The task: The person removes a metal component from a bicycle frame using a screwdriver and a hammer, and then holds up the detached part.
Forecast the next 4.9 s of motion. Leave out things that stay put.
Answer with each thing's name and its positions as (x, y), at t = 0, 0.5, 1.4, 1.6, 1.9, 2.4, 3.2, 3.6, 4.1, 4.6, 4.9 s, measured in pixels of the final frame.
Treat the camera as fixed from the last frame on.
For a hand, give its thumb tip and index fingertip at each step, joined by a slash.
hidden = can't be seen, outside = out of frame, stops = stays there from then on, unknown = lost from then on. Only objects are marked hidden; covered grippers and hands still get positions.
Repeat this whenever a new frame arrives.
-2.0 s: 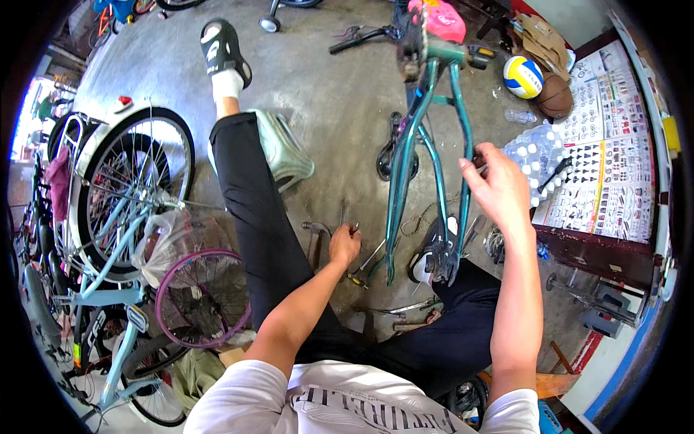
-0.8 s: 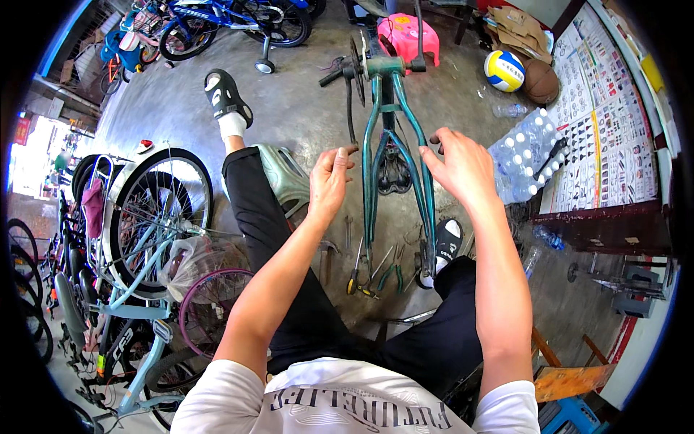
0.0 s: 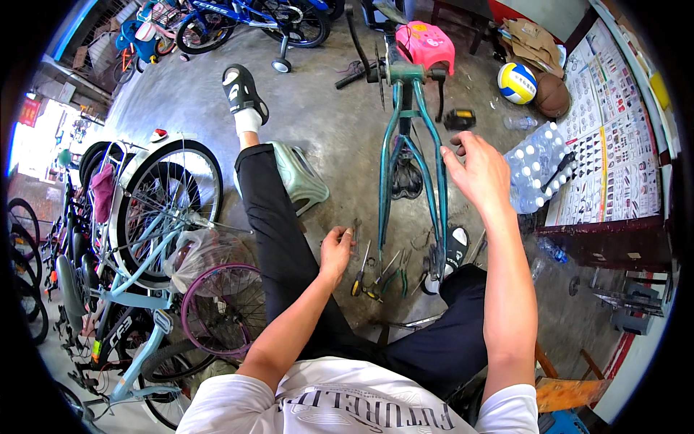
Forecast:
left hand: (350, 229)/(352, 230) (335, 160)/(328, 148) (322, 14)/(343, 25) (324, 3)/(358, 19) (335, 120)/(366, 126) (339, 207)/(354, 219) (318, 198)/(332, 202) (335, 229)/(346, 235) stops
right hand: (447, 151)/(459, 145) (487, 124)/(502, 112) (485, 127)/(492, 119) (485, 128)/(491, 121) (491, 126)/(497, 119) (556, 144)/(558, 138) (588, 159)/(587, 153) stops

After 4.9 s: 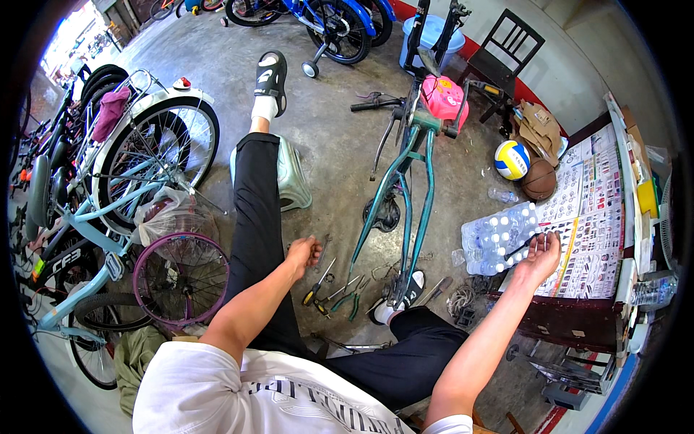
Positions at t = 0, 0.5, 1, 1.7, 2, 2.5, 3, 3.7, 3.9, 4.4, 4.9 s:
left hand: (314, 236)/(320, 244) (316, 236)/(322, 244) (326, 199)/(333, 207) (360, 174)/(365, 179) (336, 226)/(337, 232) (329, 246)/(330, 251) (325, 250)/(326, 256) (325, 302)/(320, 301) (326, 299)/(321, 300) (320, 292)/(320, 288) (302, 282)/(302, 278)
right hand: (553, 236)/(554, 231) (554, 236)/(555, 231) (554, 236)/(555, 230) (551, 231)/(551, 226) (558, 244)/(556, 241) (556, 239)/(552, 236) (556, 238)/(553, 235) (571, 259)/(571, 251) (555, 337)/(559, 330) (331, 402)/(336, 402) (307, 390)/(314, 390)

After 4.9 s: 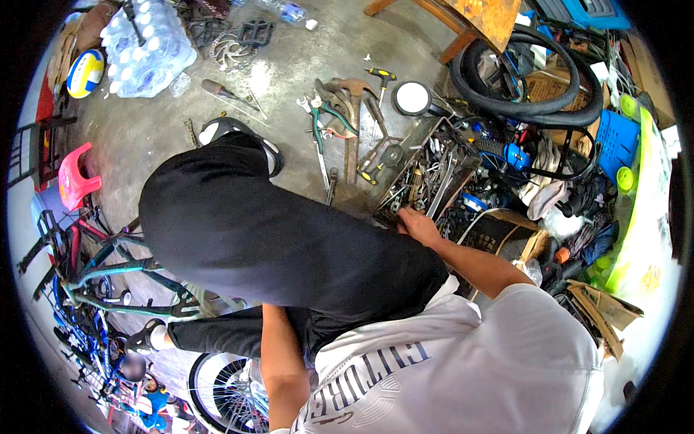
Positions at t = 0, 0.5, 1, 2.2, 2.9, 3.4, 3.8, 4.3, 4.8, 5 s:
teal bicycle frame with crankset: (114, 277) (114, 277) (114, 277) (114, 277) (114, 277) (114, 277) (114, 277) (95, 268) (96, 263) (98, 261)
T-handle socket wrench: hidden hidden hidden (431, 146) (457, 146) outside (204, 411) (140, 386) (69, 317) (63, 305)
left hand: (270, 258)/(271, 251) (272, 255)/(274, 249) (272, 260)/(273, 255) (279, 249)/(279, 243) (277, 234)/(283, 234) (252, 281)/(246, 265) (190, 410)/(170, 381) (147, 378)/(146, 368) (62, 307)/(69, 305) (64, 293)/(72, 293)
right hand: (401, 227)/(401, 217) (422, 240)/(421, 228) (425, 204)/(429, 193) (444, 146)/(450, 140) (478, 173)/(484, 167) unknown

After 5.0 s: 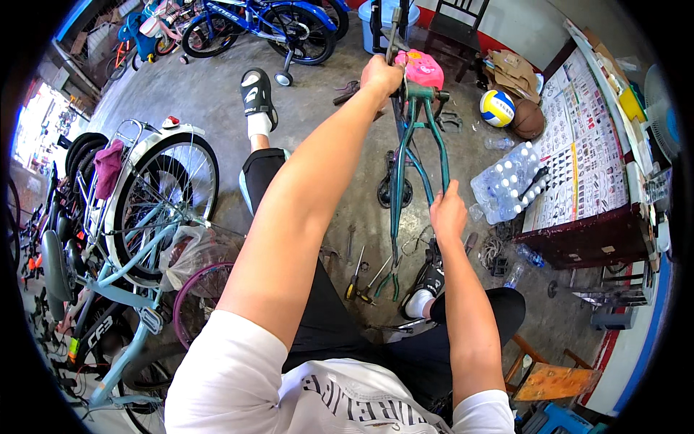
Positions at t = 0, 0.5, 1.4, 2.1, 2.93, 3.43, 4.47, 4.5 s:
teal bicycle frame with crankset: (418, 136) (431, 144) (389, 143) (401, 150) (396, 134) stops
T-handle socket wrench: (391, 49) (410, 60) (405, 98) (318, 219) (361, 179) (351, 168) stops
left hand: (408, 68)/(393, 70) (418, 82)/(401, 76) (437, 111)/(401, 107) (329, 215)/(328, 208) (342, 219)/(342, 196) (318, 210)/(328, 179) (326, 193)/(330, 176) (327, 192)/(332, 177)
right hand: (445, 196)/(454, 189) (460, 193)/(467, 186) (479, 175)/(481, 165) (450, 189)/(464, 143) (440, 170)/(450, 155) (437, 170)/(450, 159) stops

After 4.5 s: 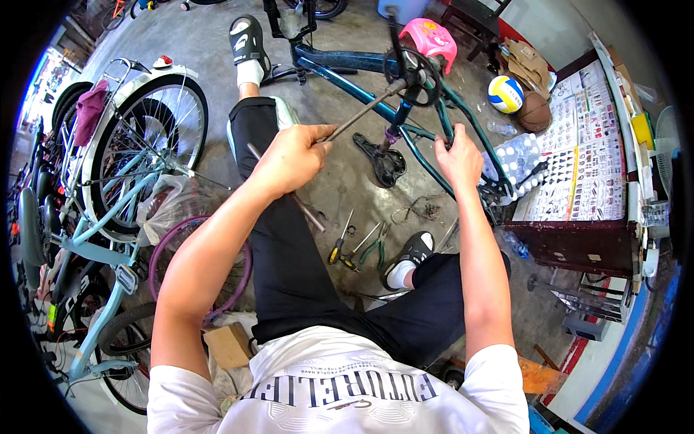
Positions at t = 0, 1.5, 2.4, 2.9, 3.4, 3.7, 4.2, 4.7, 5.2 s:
T-handle socket wrench: (349, 120) (350, 119) (355, 127) (362, 122) (294, 130) (316, 102) (319, 84) (316, 78) (317, 84)
left hand: (327, 145)/(332, 130) (327, 142)/(330, 127) (311, 142)/(321, 132) (300, 163)/(303, 153) (278, 151)/(281, 143) (272, 139)/(268, 133) (268, 134)/(261, 122) (261, 125)/(258, 117) (264, 129)/(265, 125)
right hand: (440, 138)/(455, 133) (439, 161)/(457, 145) (272, 193)/(278, 183) (310, 199)/(321, 179) (476, 324)/(484, 320) (402, 371)/(407, 371) (384, 365)/(383, 368) (381, 366)/(378, 370) (415, 322)/(413, 325)

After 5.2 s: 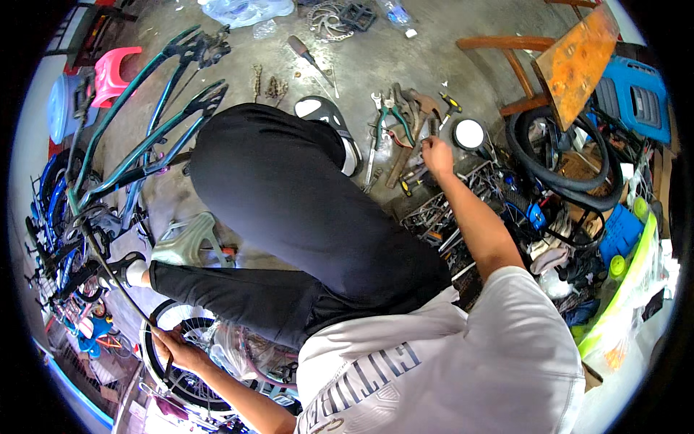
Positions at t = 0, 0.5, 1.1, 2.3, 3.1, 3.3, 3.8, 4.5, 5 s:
T-handle socket wrench: (119, 284) (136, 285) (136, 282) (133, 287) (134, 278) (136, 273) (142, 260) (138, 271) (139, 272)
large wooden-handled claw hammer: (412, 133) (435, 123) (462, 111) (180, 263) (117, 181) (131, 180) (130, 164) (132, 152) (132, 144)
left hand: (153, 331)/(153, 322) (168, 329)/(165, 320) (166, 317)/(165, 304) (173, 317)/(156, 315) (184, 311)/(161, 310) (189, 305)/(164, 305) (197, 293)/(175, 292) (189, 301)/(172, 293) (188, 301)/(173, 291)
right hand: (420, 146)/(426, 147) (413, 134)/(409, 136) (457, 122)/(465, 111) (202, 251)/(197, 233) (120, 201)/(126, 192) (126, 201)/(129, 179) (141, 185)/(123, 144) (149, 180)/(146, 161) (163, 184)/(159, 158)

